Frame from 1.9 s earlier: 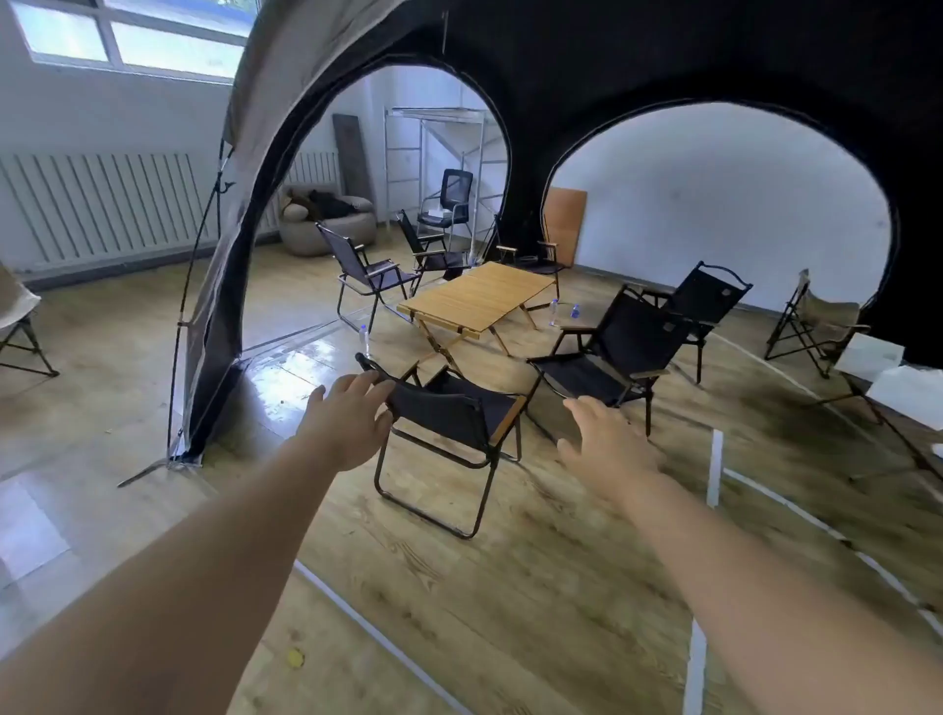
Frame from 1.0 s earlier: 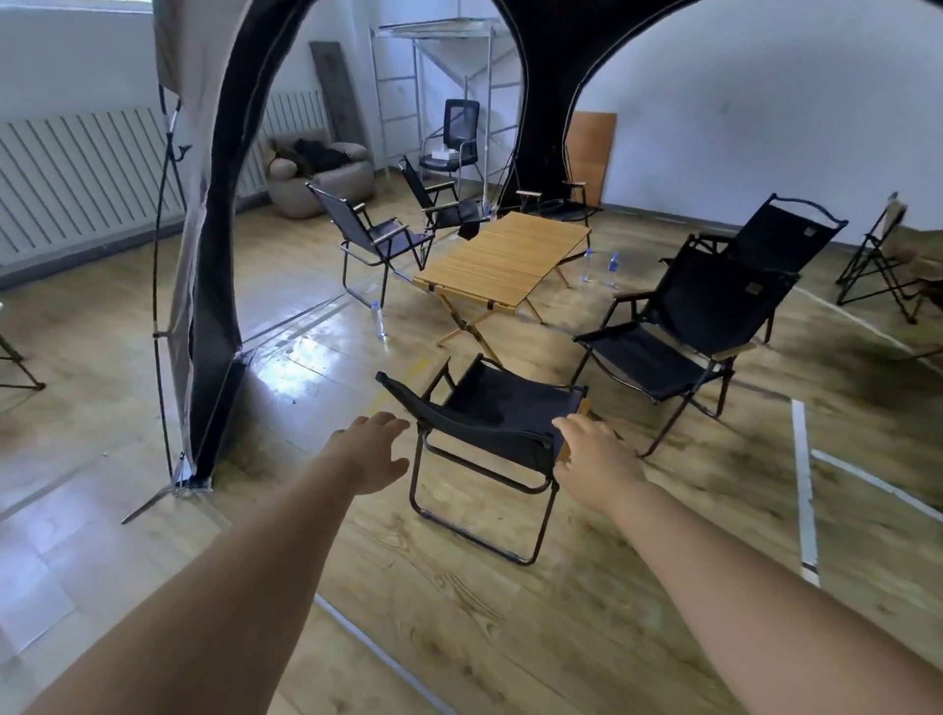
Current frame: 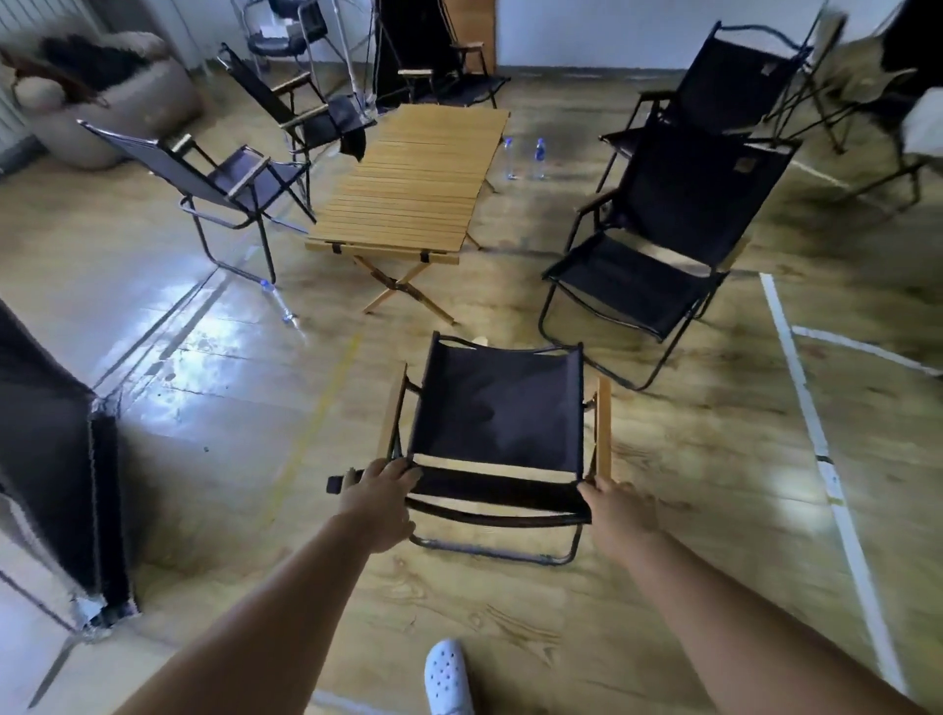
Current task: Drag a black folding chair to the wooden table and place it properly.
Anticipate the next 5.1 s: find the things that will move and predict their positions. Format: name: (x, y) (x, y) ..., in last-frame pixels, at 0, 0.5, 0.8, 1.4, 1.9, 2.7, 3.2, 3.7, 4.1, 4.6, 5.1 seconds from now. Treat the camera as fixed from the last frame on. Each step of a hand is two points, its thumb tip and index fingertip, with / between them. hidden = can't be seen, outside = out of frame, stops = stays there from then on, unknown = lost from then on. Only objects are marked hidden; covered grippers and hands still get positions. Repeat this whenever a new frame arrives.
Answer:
black folding chair with wooden armrests: (494, 442) (491, 445) (494, 442) (493, 440) (486, 434) (368, 393) (350, 358) (352, 336) (351, 334) (347, 327) (349, 322)
left hand: (413, 518)/(420, 459) (390, 511)/(391, 476) (369, 491)/(381, 484) (361, 483)/(362, 471) (342, 466)/(342, 449) (180, 408)/(198, 396) (166, 352)/(185, 342) (182, 319)/(197, 317) (186, 321)/(199, 311) (300, 313)/(301, 304) (401, 310)/(402, 319)
right hand: (610, 518)/(578, 483) (609, 532)/(593, 506) (612, 522)/(605, 508) (602, 513)/(598, 497) (590, 501)/(586, 491) (406, 421)/(410, 415) (366, 373)/(371, 371) (369, 343)/(375, 342) (360, 336)/(368, 337) (339, 328)/(371, 319) (491, 326)/(508, 318)

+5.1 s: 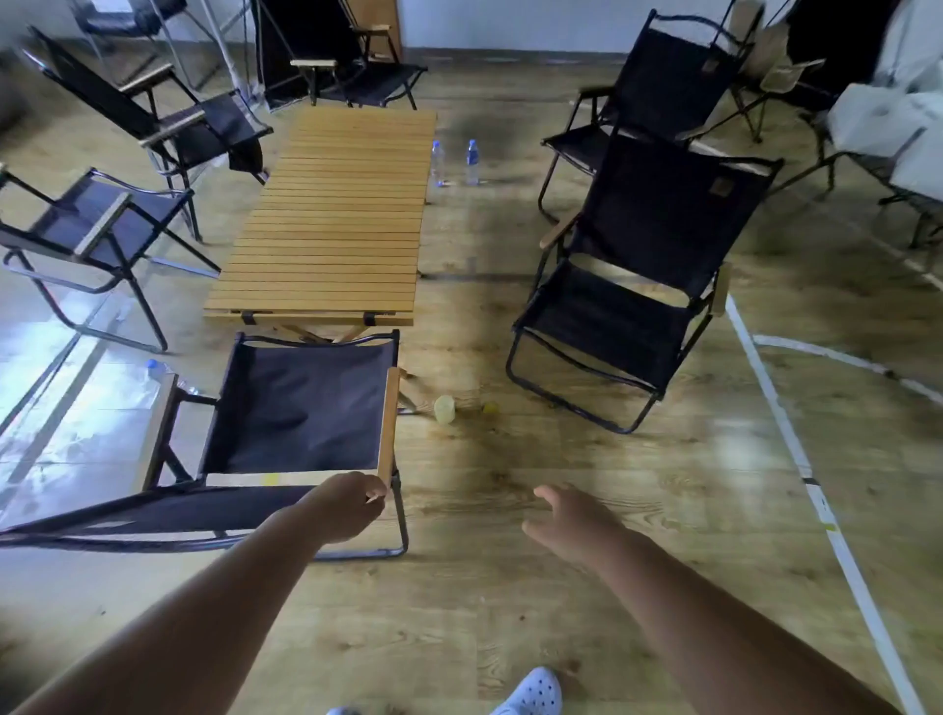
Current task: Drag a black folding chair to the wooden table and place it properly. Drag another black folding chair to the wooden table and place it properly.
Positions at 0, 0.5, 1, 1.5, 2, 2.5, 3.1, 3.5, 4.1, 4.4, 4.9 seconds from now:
left hand: (381, 497)/(381, 503) (554, 416)/(531, 411) (661, 286)/(641, 297) (810, 226)/(793, 237) (779, 185)/(763, 195) (768, 141)/(750, 152) (753, 149)/(746, 159) (730, 148)/(721, 160) (744, 130)/(735, 163) (754, 153)/(748, 170) (757, 160)/(740, 179)
right hand: (525, 520)/(537, 483) (757, 447)/(757, 421) (807, 321)/(808, 313) (910, 243)/(899, 234) (901, 184)/(884, 178) (855, 103)/(836, 103) (788, 82)/(763, 84) (723, 87)/(699, 93) (666, 114)/(657, 129) (648, 121)/(642, 137) (631, 127)/(626, 141)

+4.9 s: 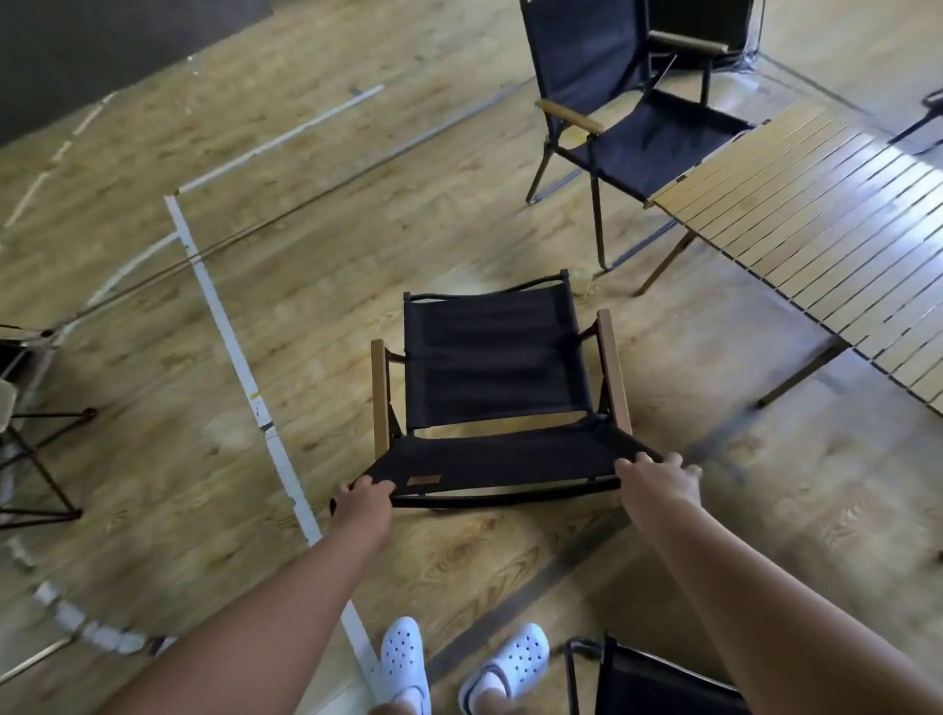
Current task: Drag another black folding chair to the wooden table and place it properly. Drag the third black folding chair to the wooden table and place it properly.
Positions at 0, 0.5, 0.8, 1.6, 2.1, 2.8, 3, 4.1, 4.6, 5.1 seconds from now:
black folding chair with wooden armrests: (501, 410) (540, 402) (571, 389) (618, 333) (622, 309) (627, 310) (627, 308) (735, 534) stops
left hand: (371, 507)/(390, 476) (409, 477)/(440, 453) (439, 427)/(465, 413) (494, 280)/(519, 283) (507, 238)/(535, 249) (502, 253)/(528, 259) (507, 267)/(532, 255) outside outside outside
right hand: (639, 499)/(621, 468) (689, 510)/(676, 479) (706, 511)/(693, 485) (678, 431)/(672, 422) (656, 393)/(661, 383) (649, 412)/(658, 399) (658, 420)/(694, 400) outside outside unknown

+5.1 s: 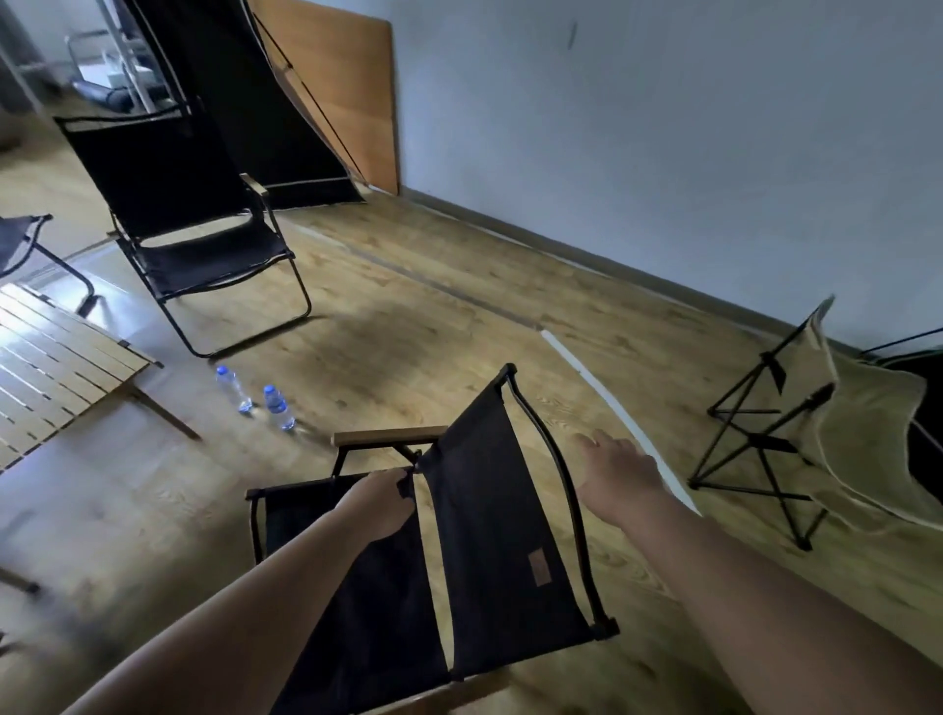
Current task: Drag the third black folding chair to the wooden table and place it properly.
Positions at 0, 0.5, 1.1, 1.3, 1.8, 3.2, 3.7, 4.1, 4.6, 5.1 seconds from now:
black folding chair with wooden armrests: (420, 568) (420, 568) (420, 568) (420, 568) (420, 568) (391, 559) (330, 554) (263, 536) (197, 530) (169, 515)
left hand: (407, 496)/(403, 464) (498, 505)/(471, 486) (528, 523)/(501, 520) (518, 498)/(491, 501) (512, 472)/(499, 490) (507, 660)/(476, 669) (398, 708)/(373, 686) unknown
right hand: (590, 479)/(578, 434) (615, 427)/(583, 400) (583, 413)/(546, 396) (564, 386)/(522, 376) (517, 369)/(482, 386) (487, 417)/(481, 431) (440, 425)/(430, 437) (367, 421)/(369, 436) (320, 421)/(312, 432) (299, 422)/(287, 429)

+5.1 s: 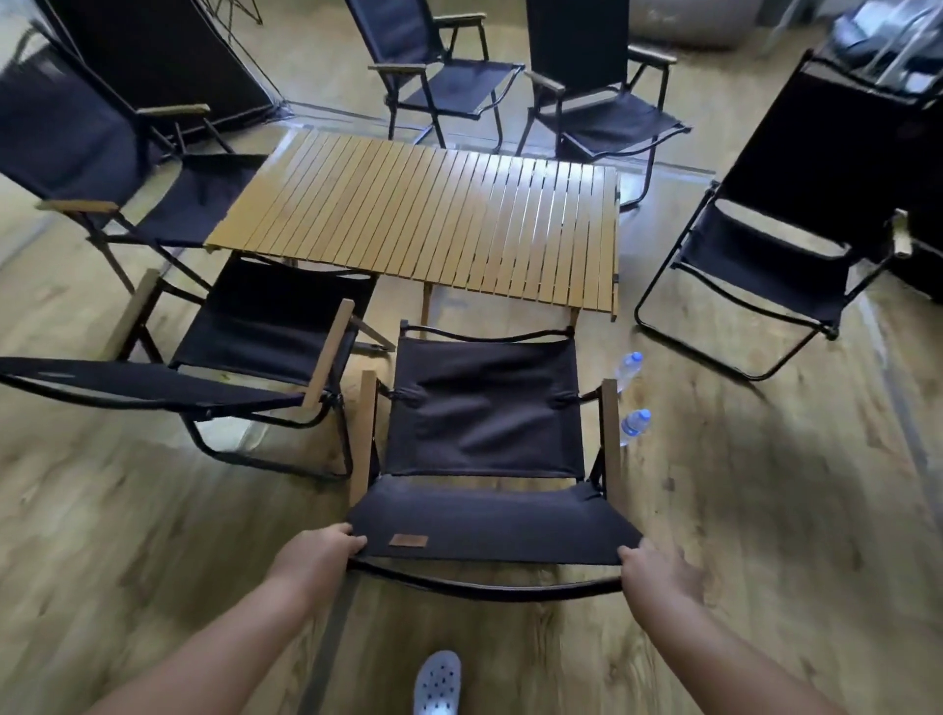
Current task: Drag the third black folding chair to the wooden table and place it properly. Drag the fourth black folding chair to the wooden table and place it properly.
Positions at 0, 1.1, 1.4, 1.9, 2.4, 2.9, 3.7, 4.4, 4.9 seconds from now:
black folding chair with wooden armrests: (486, 460) (480, 433) (484, 421) (477, 406) (474, 402) (479, 403) (480, 368) stops
left hand: (333, 547)/(366, 520) (328, 466)/(357, 455) (339, 449)/(363, 434) (334, 437)/(359, 420) (321, 435)/(350, 417) (398, 483)/(403, 436) (816, 451)/(804, 434) (924, 319)/(908, 315) outside
right hand: (645, 584)/(625, 558) (617, 558)/(600, 534) (609, 534)/(594, 519) (598, 496)/(587, 478) (588, 505)/(583, 482) (666, 534)/(641, 492) outside outside outside

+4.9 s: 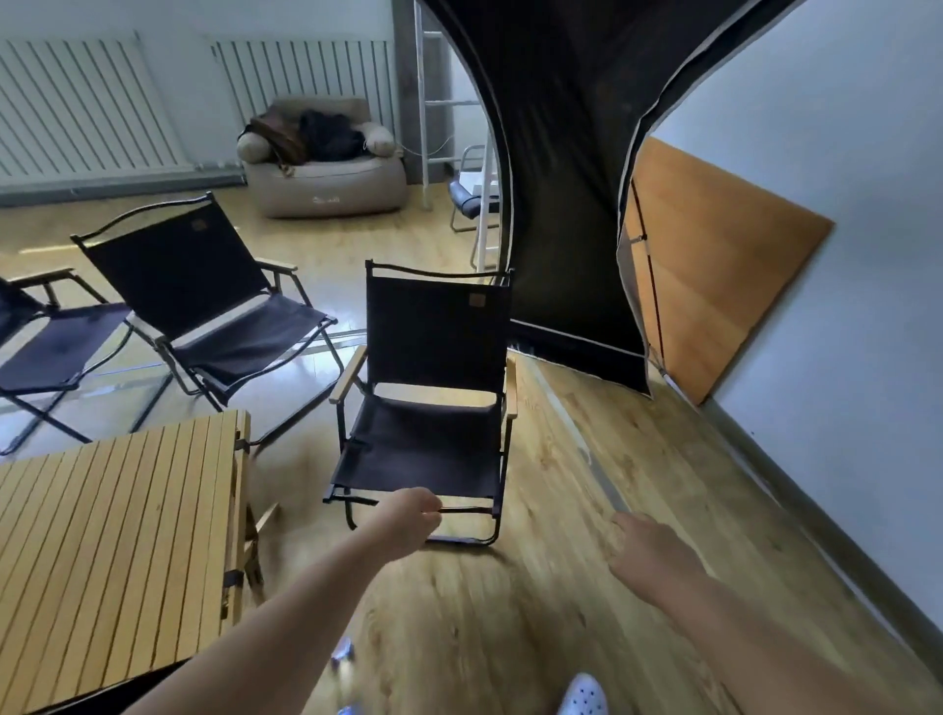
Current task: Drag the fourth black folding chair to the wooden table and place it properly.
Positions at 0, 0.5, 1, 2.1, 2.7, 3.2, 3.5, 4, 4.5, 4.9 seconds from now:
left hand: (435, 513)/(440, 512) (518, 395)/(521, 400) (495, 322)/(496, 325) (476, 289)/(472, 294) (451, 290)/(446, 295) (439, 285)/(436, 290) (457, 282)/(453, 289) (466, 297)/(461, 305) (458, 303)/(456, 310) (444, 266)/(455, 291)
right hand: (615, 552)/(605, 517) (645, 394)/(632, 375) (586, 304)/(570, 291) (511, 253)/(493, 249) (460, 242)/(439, 240) (436, 239)/(415, 242) (442, 236)/(421, 244) (420, 253)/(402, 266) (406, 286)/(398, 305) (418, 279)/(407, 297)

